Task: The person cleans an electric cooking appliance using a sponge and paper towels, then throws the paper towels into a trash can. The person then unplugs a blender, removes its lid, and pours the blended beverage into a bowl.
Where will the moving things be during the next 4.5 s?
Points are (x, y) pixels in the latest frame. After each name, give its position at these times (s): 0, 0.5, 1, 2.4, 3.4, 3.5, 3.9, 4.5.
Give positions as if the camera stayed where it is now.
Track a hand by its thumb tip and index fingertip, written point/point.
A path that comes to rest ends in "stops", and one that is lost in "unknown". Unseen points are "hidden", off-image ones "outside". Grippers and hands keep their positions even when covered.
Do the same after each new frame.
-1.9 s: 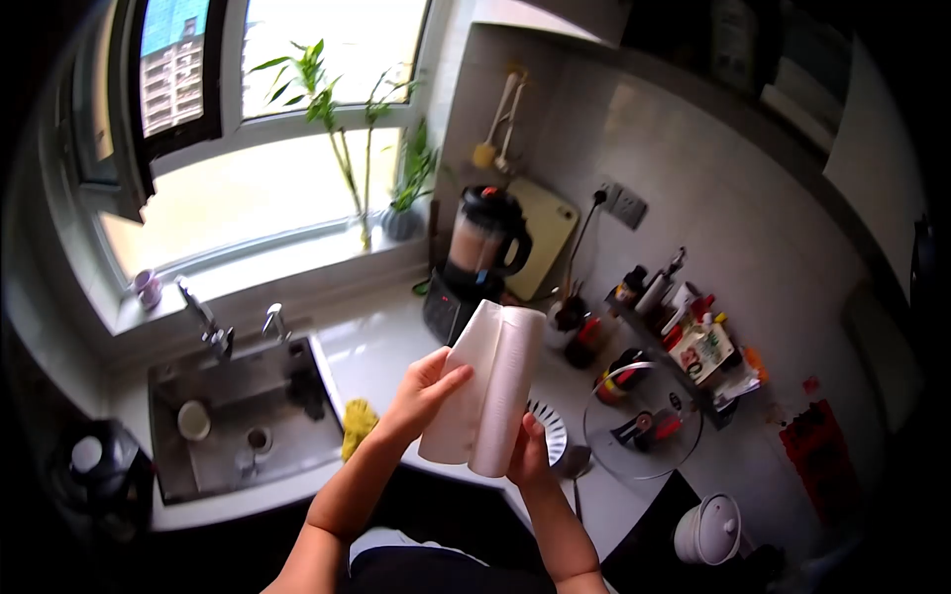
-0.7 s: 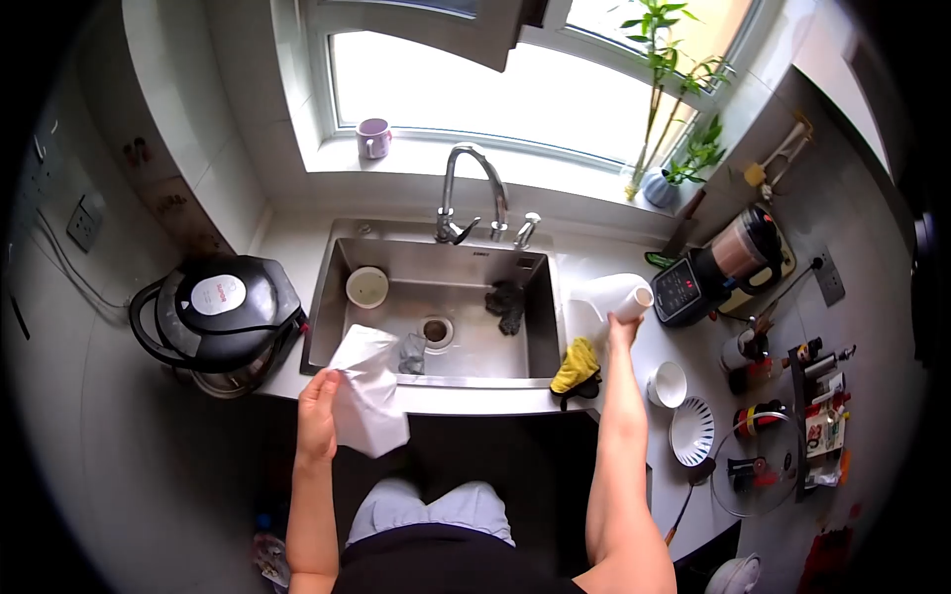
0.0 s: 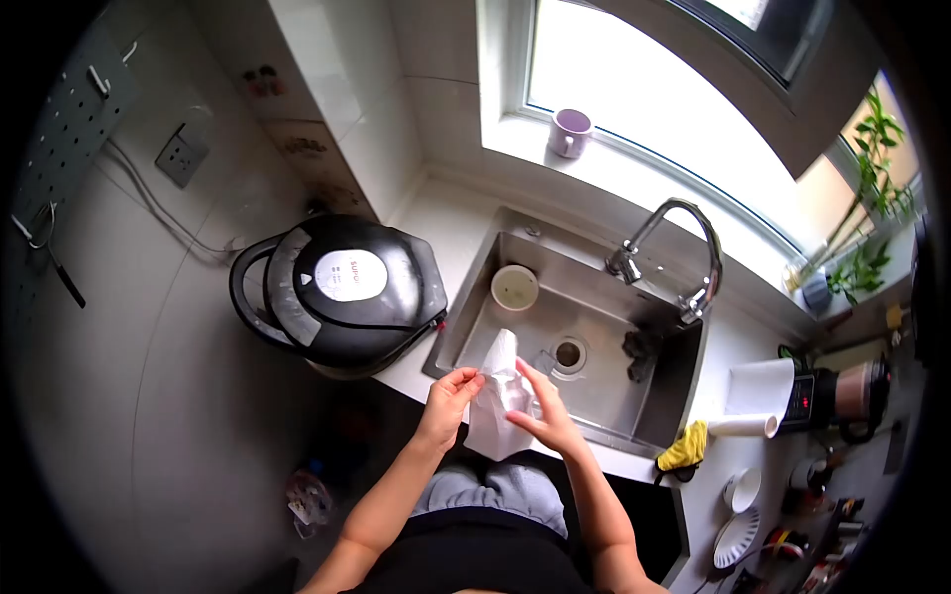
white paper towel sheet: (499, 396) (496, 335) (464, 291) (451, 301) (461, 305) (466, 312) (459, 309) (451, 304)
left hand: (482, 378)/(485, 373) (469, 359)/(467, 349) (422, 315)/(422, 299) (417, 314)/(418, 290) stops
right hand: (508, 406)/(517, 368) (507, 331)/(512, 323) (455, 310)/(464, 290) (455, 303)/(448, 297) (467, 311)/(469, 303) (469, 310)/(471, 303) (469, 309)/(471, 304) (456, 306)/(458, 304)

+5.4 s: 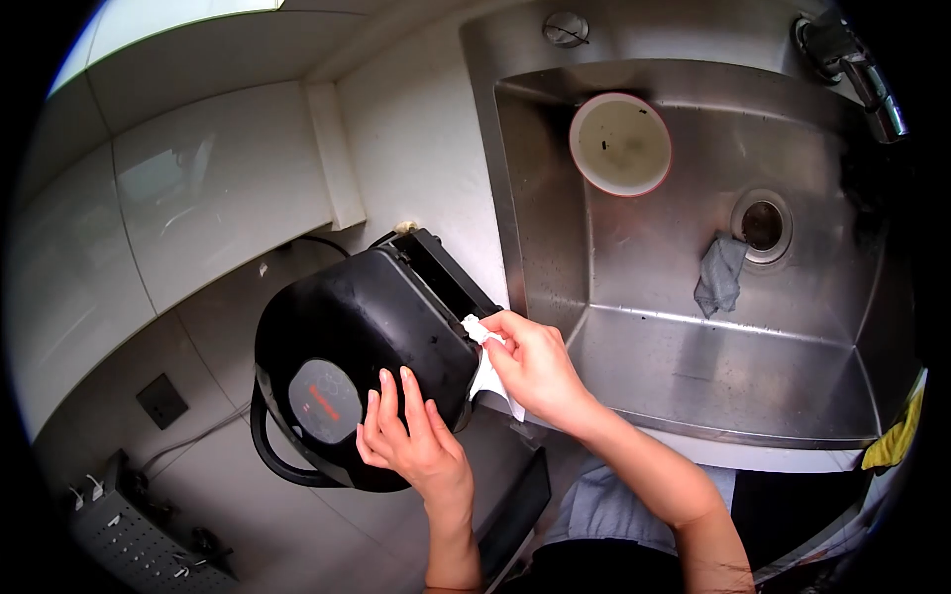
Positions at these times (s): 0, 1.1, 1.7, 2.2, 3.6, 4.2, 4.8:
white paper towel sheet: (487, 364) (479, 320) (470, 325) (534, 304) (461, 299) (453, 304) (395, 236)
black electric griddle with hinged lid: (367, 365) (367, 359) (375, 356) (381, 354) (367, 344) (360, 348) (355, 344)
right hand: (492, 339)/(485, 329) (498, 344)/(487, 308) (485, 328)/(477, 316) (545, 315)/(543, 300) (479, 317)/(472, 311) (467, 323)/(474, 316) (414, 261)/(397, 244)

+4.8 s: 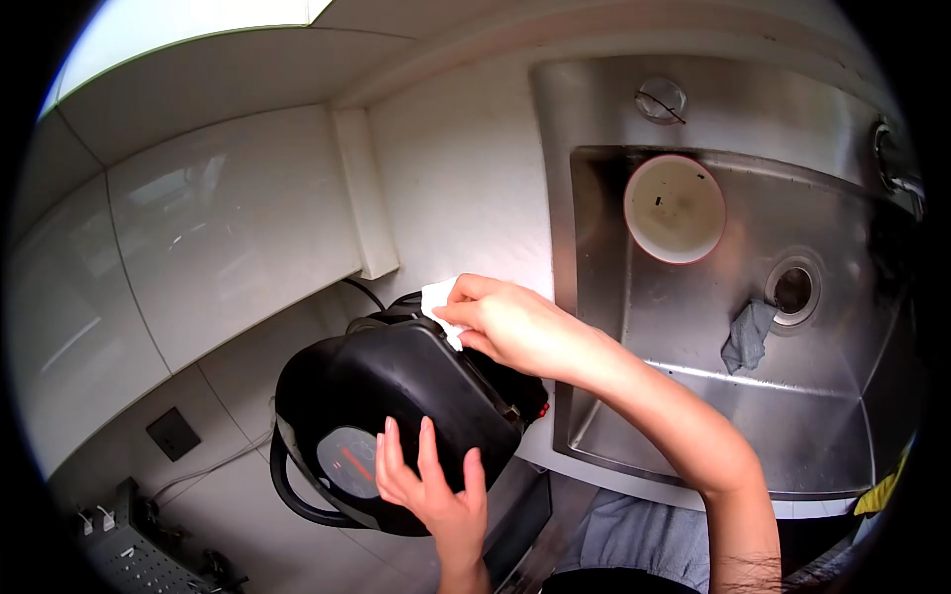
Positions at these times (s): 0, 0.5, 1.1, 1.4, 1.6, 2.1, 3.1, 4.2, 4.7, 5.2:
white paper towel sheet: (441, 306) (441, 313) (459, 286) (444, 293) (441, 320) (440, 327) (434, 329) (446, 302) (436, 319) (499, 384)
right hand: (463, 335)/(443, 314) (461, 334)/(462, 325) (475, 311)/(472, 297) (458, 303)/(451, 287) (451, 306)/(448, 310) (444, 326)/(446, 333) (440, 329)/(447, 329) (454, 310)/(462, 295) (454, 329)/(455, 321) (509, 395)/(509, 385)

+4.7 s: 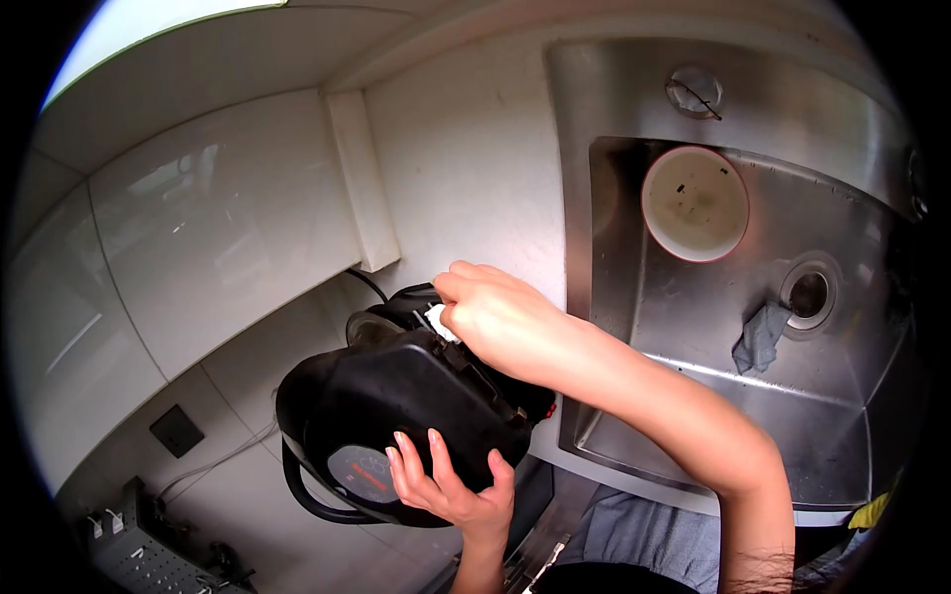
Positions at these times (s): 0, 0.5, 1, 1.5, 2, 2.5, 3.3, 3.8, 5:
white paper towel sheet: (440, 321) (507, 389) (452, 328) (513, 393) (537, 428) (523, 413) (545, 471) (526, 511) (447, 512)
black electric griddle with hinged lid: (401, 416) (399, 418) (401, 423) (413, 429) (412, 438) (401, 454) (380, 478) (371, 470) (332, 553)
left hand: (490, 448)/(430, 432) (490, 446)/(431, 431) (485, 447)/(428, 432) (486, 446)/(431, 431) (488, 454)/(433, 442) (467, 439)/(418, 420) (448, 427)/(396, 409) (431, 458)/(394, 441) (347, 548)/(327, 543)
right hand: (459, 332)/(460, 323) (516, 402)/(517, 390) (471, 343)/(478, 339) (541, 413)/(531, 407) (553, 444)/(535, 427) (538, 428)/(523, 411) (558, 473)/(549, 474) (535, 516)/(536, 513) (458, 525)/(455, 511)

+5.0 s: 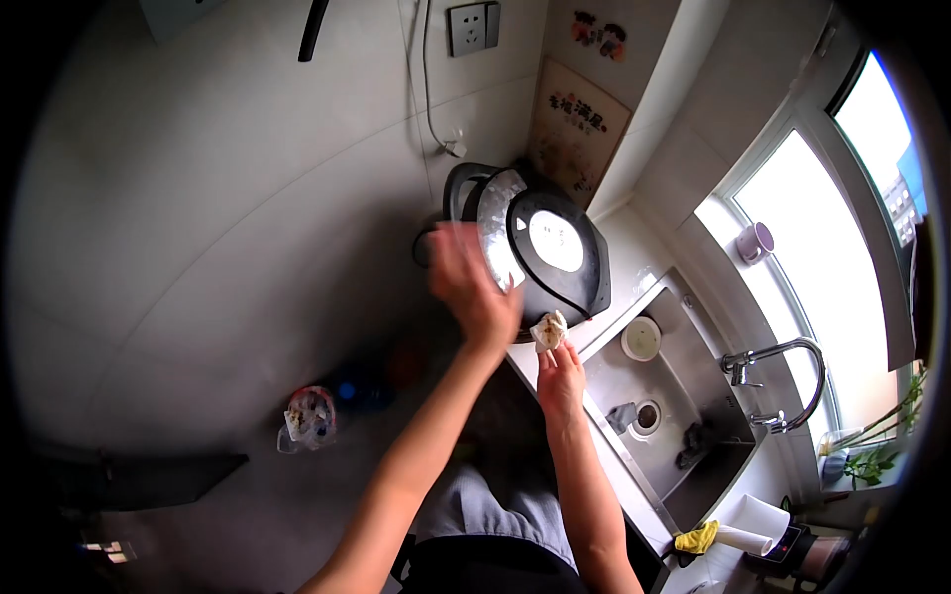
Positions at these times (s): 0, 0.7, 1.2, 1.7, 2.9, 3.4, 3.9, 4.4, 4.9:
white paper towel roll: (743, 541) (743, 541) (743, 541) (743, 541) (743, 541) (734, 548) (723, 561) (754, 542) (740, 551)
white paper towel sheet: (548, 330) (542, 320) (494, 340) (284, 428) hidden hidden hidden hidden hidden
white paper towel sheet: hidden hidden hidden hidden hidden hidden (737, 552) (726, 532) (698, 501)
left hand: (514, 264)/(486, 237) (490, 219)/(483, 201) (456, 280)/(441, 252) (316, 468)/(319, 461) (690, 538)/(689, 536) (736, 532)/(741, 490) (757, 529)/(749, 531) (737, 509)/(730, 509) (692, 497)/(690, 488)
right hand: (558, 341)/(558, 332) (549, 332)/(547, 323) (505, 349)/(504, 347) (290, 427)/(290, 425) (724, 551)/(732, 559) (763, 551)/(762, 531) (752, 557)/(747, 536) (760, 537)/(764, 541) (737, 553)/(752, 567)

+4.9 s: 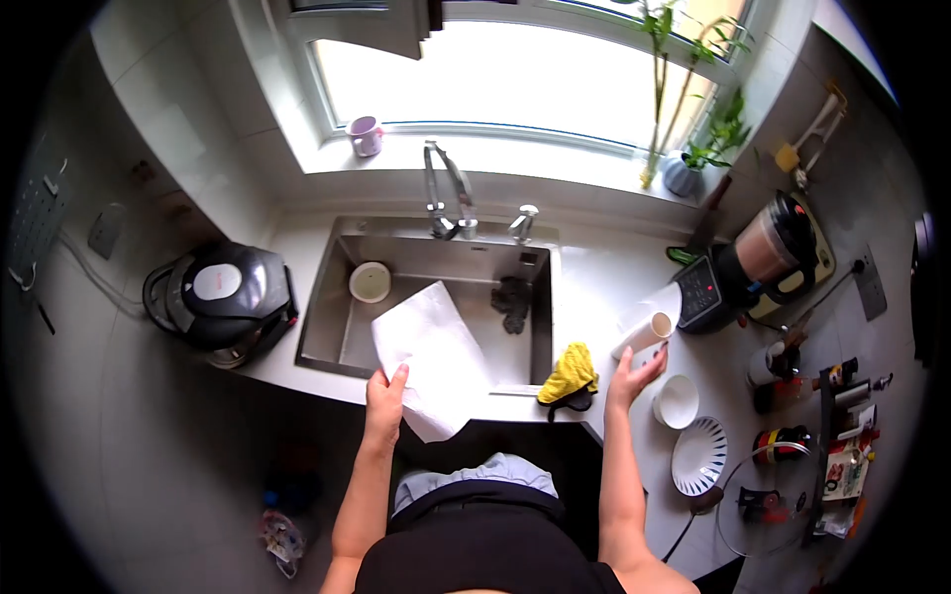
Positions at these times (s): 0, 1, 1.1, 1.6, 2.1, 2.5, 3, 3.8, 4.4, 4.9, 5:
white paper towel sheet: (432, 361) (283, 393) (307, 372) (305, 326) (302, 295) (292, 296) (299, 278) (318, 295) (294, 288) stops
left hand: (405, 365)/(410, 359) (279, 378)/(287, 373) (295, 365)/(300, 374) (275, 300)/(274, 292) (279, 299)/(278, 280) (283, 300)/(281, 282) (283, 299)/(281, 283) (281, 301)/(282, 286) (282, 299)/(280, 280) stops
right hand: (624, 349)/(666, 343) (286, 368)/(287, 365) (306, 349)/(308, 348) (314, 313)/(322, 301) (303, 289)/(306, 287) (296, 303)/(296, 290) (300, 277)/(304, 272) (316, 294)/(319, 291) (295, 290)/(295, 287) (292, 297)/(296, 289) (300, 296)/(304, 290)

